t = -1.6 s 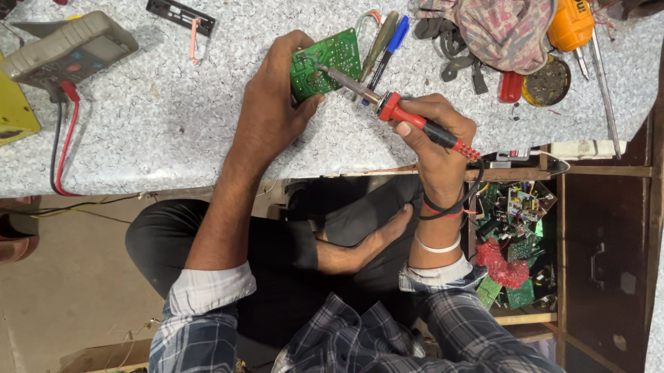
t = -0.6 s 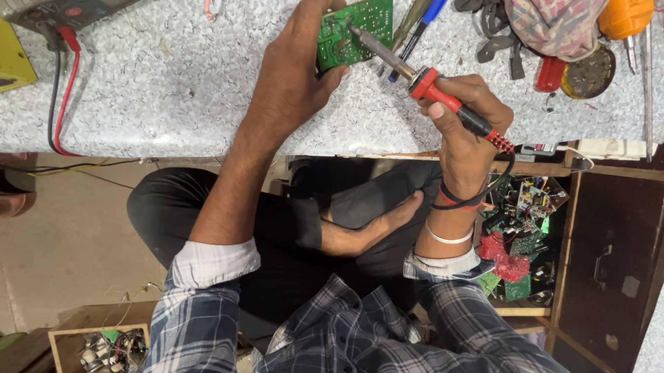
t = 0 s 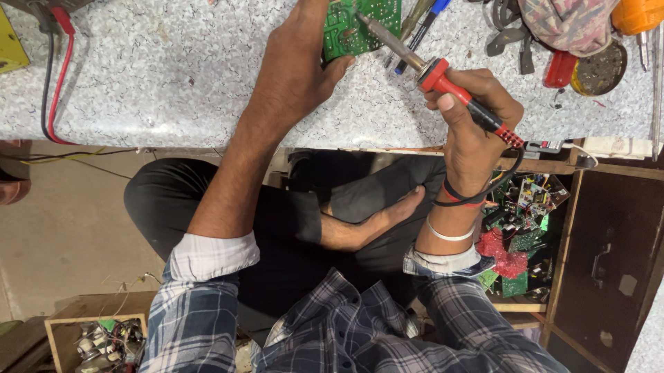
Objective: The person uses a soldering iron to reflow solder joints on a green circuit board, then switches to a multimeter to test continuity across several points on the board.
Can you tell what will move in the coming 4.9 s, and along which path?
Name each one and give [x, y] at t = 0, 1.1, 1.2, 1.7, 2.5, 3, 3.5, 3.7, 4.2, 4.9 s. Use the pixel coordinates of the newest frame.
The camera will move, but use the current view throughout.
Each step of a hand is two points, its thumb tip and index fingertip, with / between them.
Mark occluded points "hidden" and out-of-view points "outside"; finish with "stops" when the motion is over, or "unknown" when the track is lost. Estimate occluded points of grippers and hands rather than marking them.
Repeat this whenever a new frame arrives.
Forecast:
green circuit board: [361, 25] [361, 25] [363, 26] [357, 21] [356, 34] [357, 33] [355, 34] [354, 34] [354, 33] [346, 34]
red and black soldering iron: [442, 80] [442, 80] [442, 79] [433, 79] [433, 86] [433, 86] [432, 85] [431, 86] [430, 86] [546, 76]
left hand: [355, 59]/outside [353, 60]/[335, 1] [353, 59]/[335, 5] [350, 59]/outside [346, 72]/[341, 2] [346, 71]/outside [346, 71]/[340, 2] [348, 72]/[338, 1] [343, 73]/[336, 3] [337, 67]/outside
right hand: [442, 98]/[449, 78] [443, 96]/[451, 76] [441, 96]/[452, 75] [426, 95]/[439, 75] [436, 94]/[438, 82] [436, 96]/[440, 82] [435, 95]/[438, 80] [433, 95]/[436, 81] [433, 95]/[434, 81] [545, 91]/[549, 76]

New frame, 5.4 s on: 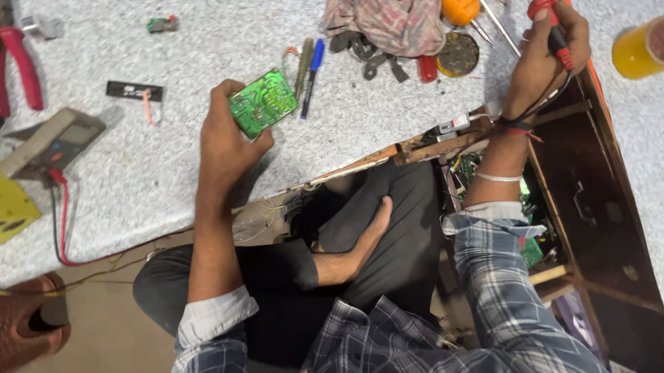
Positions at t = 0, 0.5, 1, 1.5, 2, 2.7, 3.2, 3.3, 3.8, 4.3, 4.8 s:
green circuit board: [262, 103] [274, 97] [273, 97] [278, 100] [277, 99] [272, 102] [272, 101] [273, 101] [276, 100] [273, 98] [264, 93]
red and black soldering iron: [544, 15] [522, 10] stops
grey digital multimeter: [54, 147] [54, 147] [54, 147] [54, 147] [64, 130] [57, 129] [117, 113] [129, 116] [146, 111] stops
red multimeter probe with lead: [64, 223] [64, 223] [64, 223] [64, 223] [64, 223] [64, 223] [64, 223] [64, 223] [64, 223] [64, 223] [208, 189]
black multimeter probe with lead: [54, 223] [54, 223] [54, 223] [54, 223] [54, 223] [54, 223] [54, 223] [54, 223] [54, 223] [140, 215] [211, 208]
black plastic panel with ribbon wire: [135, 91] [135, 91] [135, 91] [135, 91] [135, 91] [135, 91] [150, 91] [156, 90] [142, 55] stops
left hand: [269, 129]/[239, 86] [282, 121]/[253, 75] [284, 124]/[258, 74] [176, 97]/[114, 58] [91, 134]/[42, 132] [63, 134]/[44, 146] [98, 108]/[102, 101] [110, 112]/[124, 101] [135, 107]/[83, 76] [223, 158]/[183, 173] [212, 135]/[221, 153]
right hand: outside [533, 9]/outside [297, 99]/[292, 75] [294, 115]/[285, 62] [294, 115]/[288, 63] [287, 115]/[281, 72] [287, 116]/[284, 74] [289, 115]/[285, 72] [290, 114]/[288, 67] [291, 110]/[295, 61] [275, 137]/[270, 114]

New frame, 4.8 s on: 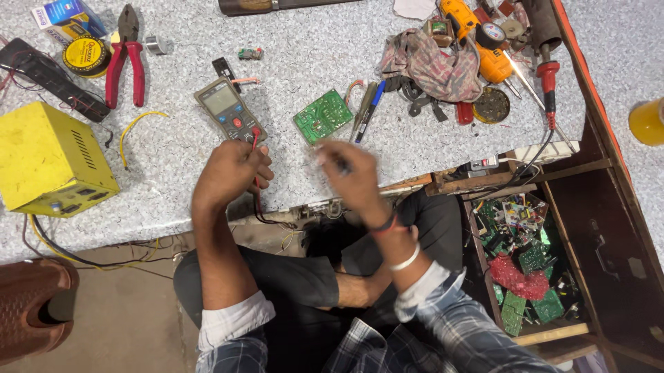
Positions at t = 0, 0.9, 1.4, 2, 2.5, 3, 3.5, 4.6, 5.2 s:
green circuit board: [323, 116] [323, 116] [323, 116] [323, 116] [323, 116] [323, 116] [323, 116] [341, 114] [348, 128]
red multimeter probe with lead: [256, 192] [312, 194] [362, 214] [328, 195] [380, 182] [433, 204] [373, 162] [315, 116] [316, 119]
black multimeter probe with lead: [256, 209] [304, 196] [359, 207] [351, 203] [372, 182] [406, 222] [371, 169] [373, 130] [389, 141]
left hand: [265, 148]/[267, 166] [250, 146]/[256, 165] [309, 157]/[299, 133] [331, 190]/[341, 193] [325, 229]/[343, 152] [372, 192]/[366, 173] [343, 164]/[328, 146] [322, 120]/[327, 115] [336, 128]/[336, 120]
right hand: [320, 156]/[319, 136] [356, 238]/[356, 235] [368, 214]/[362, 205] [341, 214]/[342, 188] [400, 199]/[397, 200] [381, 192]/[374, 183] [357, 171]/[360, 153] [361, 137]/[361, 113] [372, 134]/[371, 121]

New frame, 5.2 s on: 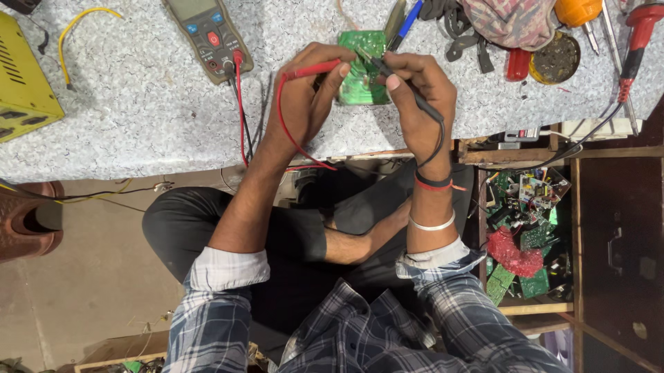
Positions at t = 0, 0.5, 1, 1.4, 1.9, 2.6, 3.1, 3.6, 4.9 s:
black multimeter probe with lead: [413, 95] [428, 103] [420, 104] [419, 104] [417, 105] [416, 106] [414, 106] [412, 106] [418, 114]
right hand: [391, 78]/[393, 61] [402, 87]/[390, 74] [395, 87]/[385, 73] [393, 89]/[384, 76] [392, 91]/[384, 77] [391, 90]/[383, 75] [390, 91]/[381, 75] [390, 90]/[381, 75] [391, 98]/[384, 91]

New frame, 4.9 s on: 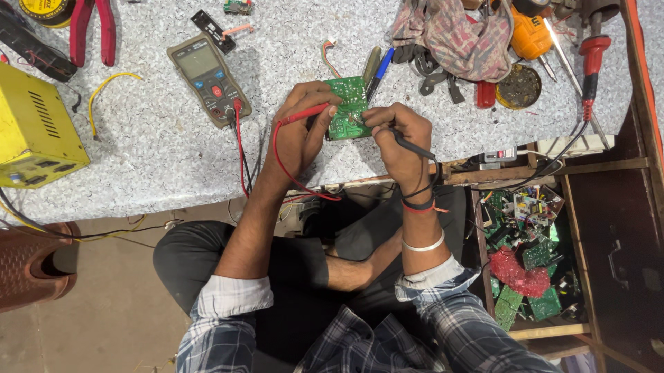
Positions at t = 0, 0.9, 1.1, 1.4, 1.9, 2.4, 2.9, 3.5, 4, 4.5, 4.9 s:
right hand: [378, 130]/[371, 124] [380, 131]/[372, 129] [379, 130]/[372, 128] [370, 124]/[367, 118] stops

